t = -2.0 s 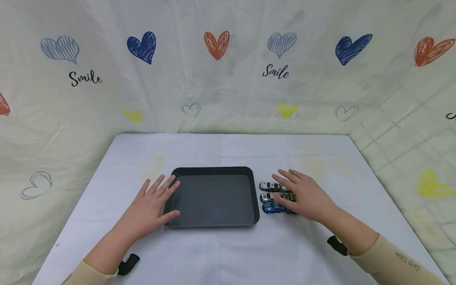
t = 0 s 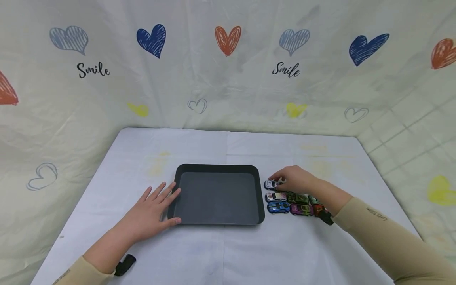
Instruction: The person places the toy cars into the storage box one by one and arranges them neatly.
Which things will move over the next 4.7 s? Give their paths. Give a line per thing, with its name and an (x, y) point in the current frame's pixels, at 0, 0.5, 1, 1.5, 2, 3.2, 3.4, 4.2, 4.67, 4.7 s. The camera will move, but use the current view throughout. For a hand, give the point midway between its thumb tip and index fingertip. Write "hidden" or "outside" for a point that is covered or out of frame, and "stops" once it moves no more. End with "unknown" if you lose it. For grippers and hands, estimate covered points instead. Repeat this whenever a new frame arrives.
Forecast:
white and black toy police car: (274, 184) (274, 179) (264, 175) (238, 176) (215, 176) (194, 182) stops
right hand: (278, 185) (279, 179) (269, 175) (243, 176) (219, 176) (199, 182) (199, 181) (198, 180) (202, 174) (202, 173)

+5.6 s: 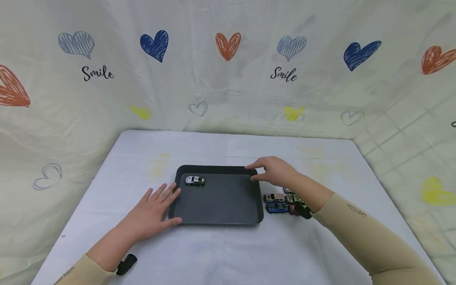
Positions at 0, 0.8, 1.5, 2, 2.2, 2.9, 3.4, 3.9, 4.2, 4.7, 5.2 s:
pink and white toy car: (274, 198) (274, 198) (273, 196) (274, 192) (274, 188) (253, 180) (222, 179) (204, 185) (199, 193) (195, 193) (193, 193)
right hand: (254, 176) (280, 196) (280, 196) (281, 193) (280, 189) (259, 181) (228, 179) (209, 186) (203, 193) (199, 194) (197, 193)

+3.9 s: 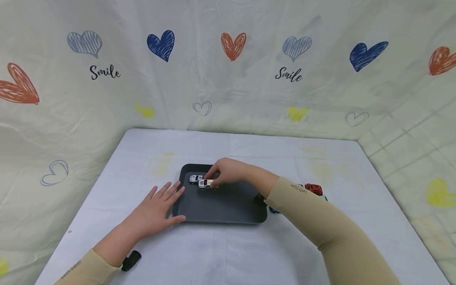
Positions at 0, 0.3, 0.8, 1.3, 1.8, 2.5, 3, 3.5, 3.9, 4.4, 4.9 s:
pink and white toy car: (208, 184) (203, 191) (198, 192) stops
right hand: (213, 185) (207, 192) (203, 193) (201, 192) (200, 192) (203, 188) (224, 181) (259, 185) (281, 193) (287, 205) (287, 210)

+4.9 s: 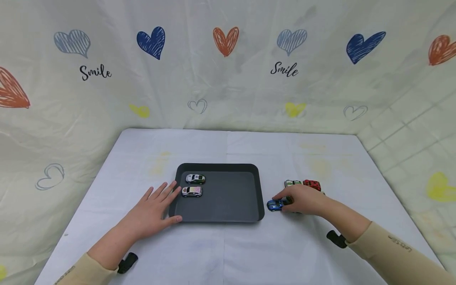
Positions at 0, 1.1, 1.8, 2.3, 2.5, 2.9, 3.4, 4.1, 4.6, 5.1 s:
blue toy car: (277, 205) (281, 196) (267, 188) (240, 186) (229, 186) (211, 190) (199, 201) (192, 209) stops
right hand: (284, 207) (288, 197) (273, 188) (247, 188) (235, 187) (217, 191) (204, 202) (197, 209) (194, 207) (195, 201)

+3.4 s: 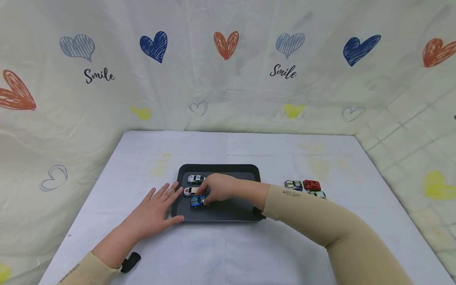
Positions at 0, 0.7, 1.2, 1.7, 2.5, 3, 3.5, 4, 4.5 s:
blue toy car: (200, 201) (194, 208) stops
right hand: (205, 201) (198, 208) (196, 207) (197, 201) (217, 183) (253, 177) (291, 181) (297, 183) (297, 185)

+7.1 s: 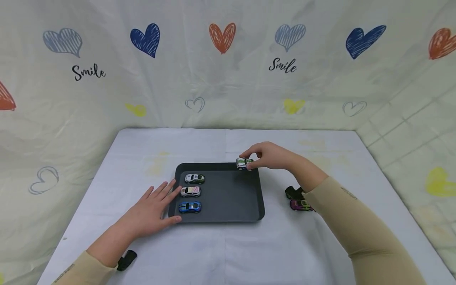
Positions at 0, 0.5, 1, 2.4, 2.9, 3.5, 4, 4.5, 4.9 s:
white toy car with green stripes: (244, 163) (232, 166) (222, 178) (216, 178) stops
right hand: (249, 164) (235, 167) (224, 178) (219, 178) (222, 173) (244, 168) (280, 184) (300, 194) (301, 197)

